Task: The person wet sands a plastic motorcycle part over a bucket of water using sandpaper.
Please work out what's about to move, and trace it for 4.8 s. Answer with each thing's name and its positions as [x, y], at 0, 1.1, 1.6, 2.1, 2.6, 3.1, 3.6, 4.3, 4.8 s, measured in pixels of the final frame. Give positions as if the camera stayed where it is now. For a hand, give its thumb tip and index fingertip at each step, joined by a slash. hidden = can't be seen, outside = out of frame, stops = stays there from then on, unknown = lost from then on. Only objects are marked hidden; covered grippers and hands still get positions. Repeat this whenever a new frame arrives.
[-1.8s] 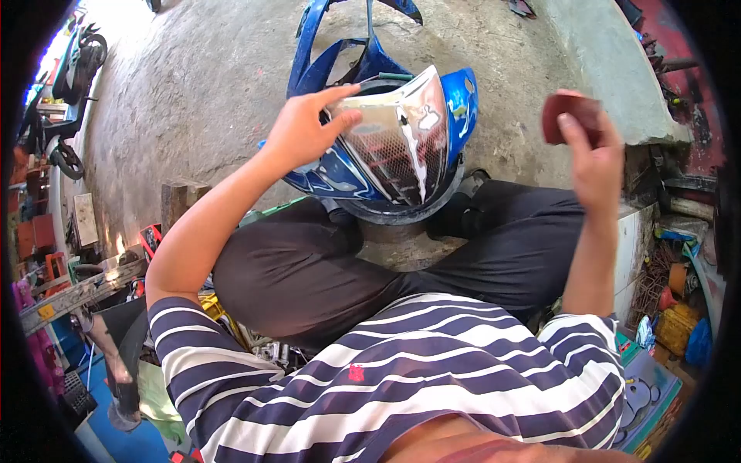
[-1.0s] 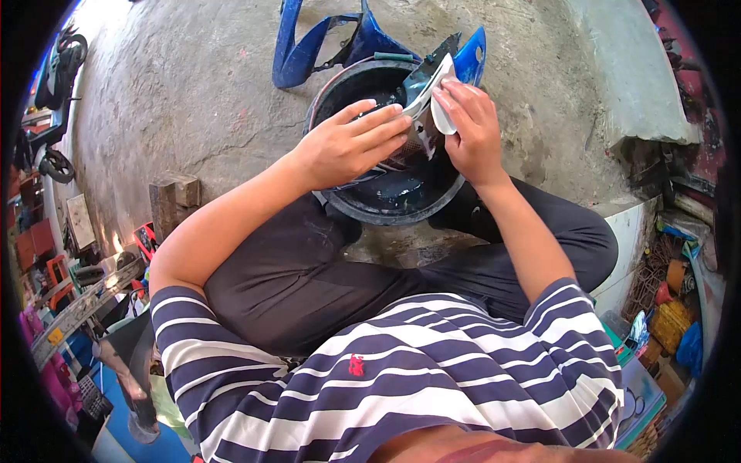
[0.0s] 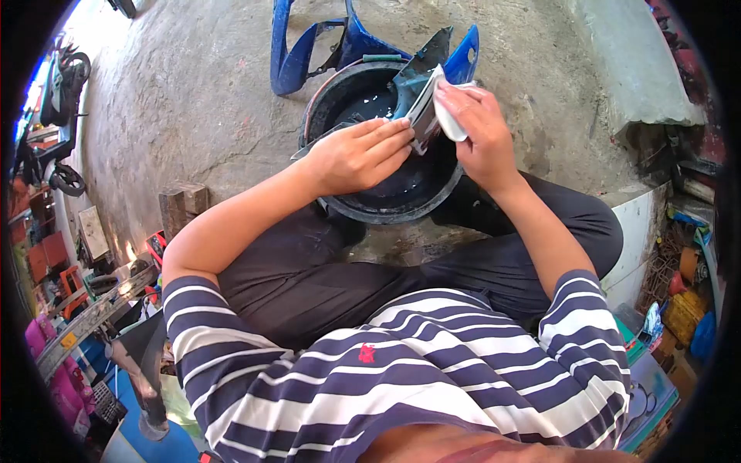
blue and silver motorcycle fairing panel: [424, 125] [401, 138] [403, 135] [412, 125] [404, 135] [404, 129] stops
folded sandpaper sheet: [452, 113] [417, 118] [421, 104] [432, 81] [413, 107] [422, 95] [423, 77] [414, 94] [414, 89]
left hand: [392, 157]/[404, 144] [386, 142]/[392, 128] [385, 139]/[391, 125] stops
right hand: [459, 125]/[438, 91] [427, 126]/[405, 99] [431, 111]/[409, 83] [442, 91]/[423, 65] [429, 113]/[406, 86] [432, 105]/[414, 76] [432, 87]/[416, 60] [422, 105]/[411, 75] [425, 97]/[411, 66]

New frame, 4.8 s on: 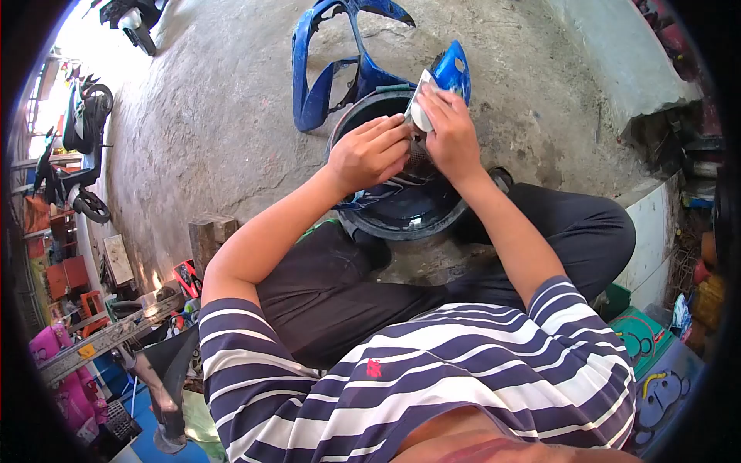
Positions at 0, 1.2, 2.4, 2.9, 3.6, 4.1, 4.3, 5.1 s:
blue and silver motorcycle fairing panel: [418, 146] [417, 146] [421, 141] [422, 139] [428, 136] [422, 129] [425, 127] [429, 122]
folded sandpaper sheet: [423, 113] [421, 114] [426, 107] [431, 99] [449, 108] [440, 85] [433, 102] [444, 93]
right hand: [433, 120]/[418, 94] [427, 120]/[415, 93] [437, 109]/[421, 85] [441, 103]/[423, 81] [465, 104]/[433, 93] [450, 91]/[425, 72] [444, 104]/[421, 84] [446, 99]/[434, 80]

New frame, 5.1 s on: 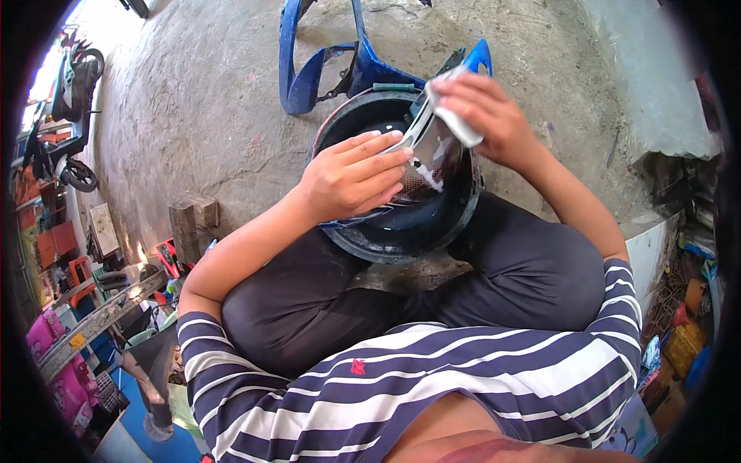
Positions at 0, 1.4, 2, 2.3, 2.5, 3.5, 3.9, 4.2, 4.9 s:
blue and silver motorcycle fairing panel: [431, 153] hidden [420, 159] [418, 161] [420, 158] [426, 153] [417, 163] [421, 156] [418, 163]
folded sandpaper sheet: [456, 118] [450, 140] [446, 149] [444, 156] [446, 148] [456, 118] [440, 164] [450, 141] [443, 154]
right hand: [458, 123]/[447, 101] [456, 142]/[439, 119] [450, 145]/[441, 128] [450, 152]/[436, 137] [450, 152]/[437, 136] [460, 122]/[447, 108] [453, 163]/[433, 156] [457, 146]/[437, 133] [453, 153]/[436, 139]

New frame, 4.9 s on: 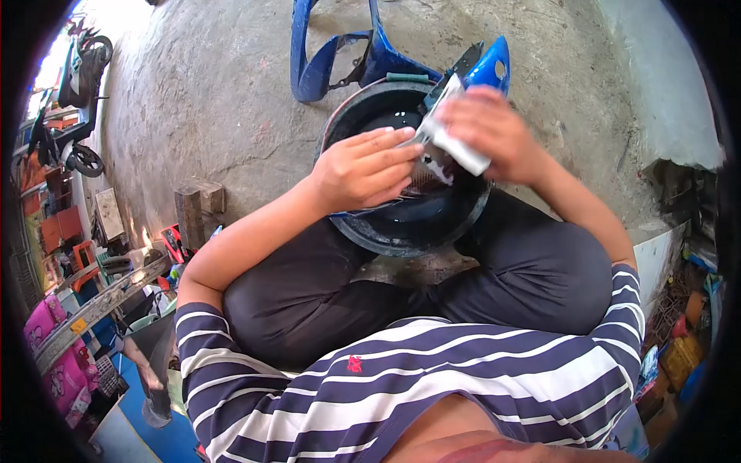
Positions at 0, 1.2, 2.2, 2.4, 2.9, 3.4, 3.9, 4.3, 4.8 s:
folded sandpaper sheet: [457, 148] [469, 116] [468, 123] [453, 152] [451, 162] [453, 159] [453, 158] [470, 116] [471, 112]
right hand: [467, 147]/[450, 133] [475, 130]/[458, 111] [477, 135]/[459, 114] [465, 152]/[446, 136] [458, 165]/[445, 150] [464, 164]/[444, 146] [459, 158]/[443, 142] [476, 130]/[461, 102] [477, 118]/[471, 101]

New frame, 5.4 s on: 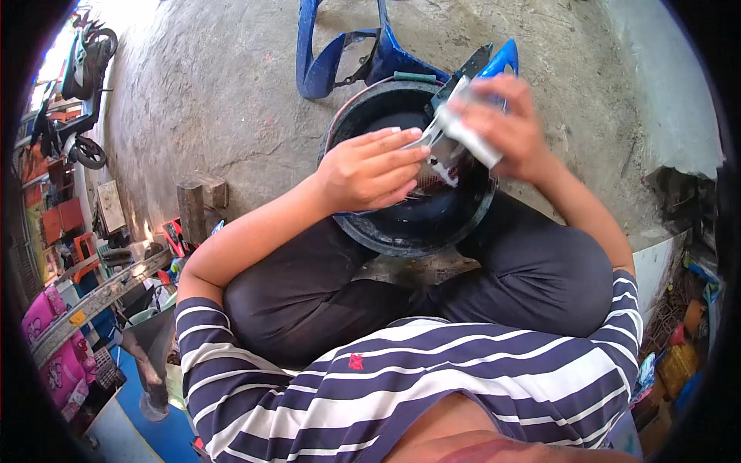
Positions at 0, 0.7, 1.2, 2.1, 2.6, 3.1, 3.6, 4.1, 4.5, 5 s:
folded sandpaper sheet: [469, 135] [474, 117] [467, 131] [466, 132] [471, 117] [477, 108] [472, 123] [468, 137] [464, 149] [472, 128]
right hand: [470, 143]/[463, 128] [478, 121]/[473, 106] [473, 136]/[466, 116] [469, 135]/[464, 120] [474, 125]/[468, 105] [486, 117]/[478, 101] [476, 126]/[474, 113] [471, 138]/[466, 123] [466, 149]/[460, 132] [474, 135]/[469, 119]

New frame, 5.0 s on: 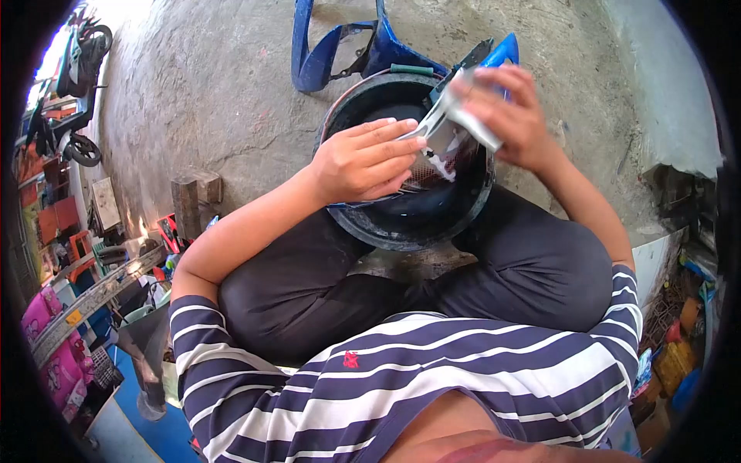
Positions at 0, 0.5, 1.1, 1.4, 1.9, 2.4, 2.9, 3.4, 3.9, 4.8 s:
folded sandpaper sheet: [470, 120] [478, 102] [461, 146] [458, 149] [457, 148] [457, 150] [457, 150] [457, 150] [466, 129] [462, 136]
right hand: [472, 128]/[467, 111] [476, 113]/[471, 100] [463, 149]/[455, 131] [462, 158]/[457, 139] [462, 149]/[455, 137] [464, 145]/[456, 130] [466, 154]/[453, 143] [463, 144]/[454, 134] [465, 129]/[456, 114] [465, 133]/[461, 118]

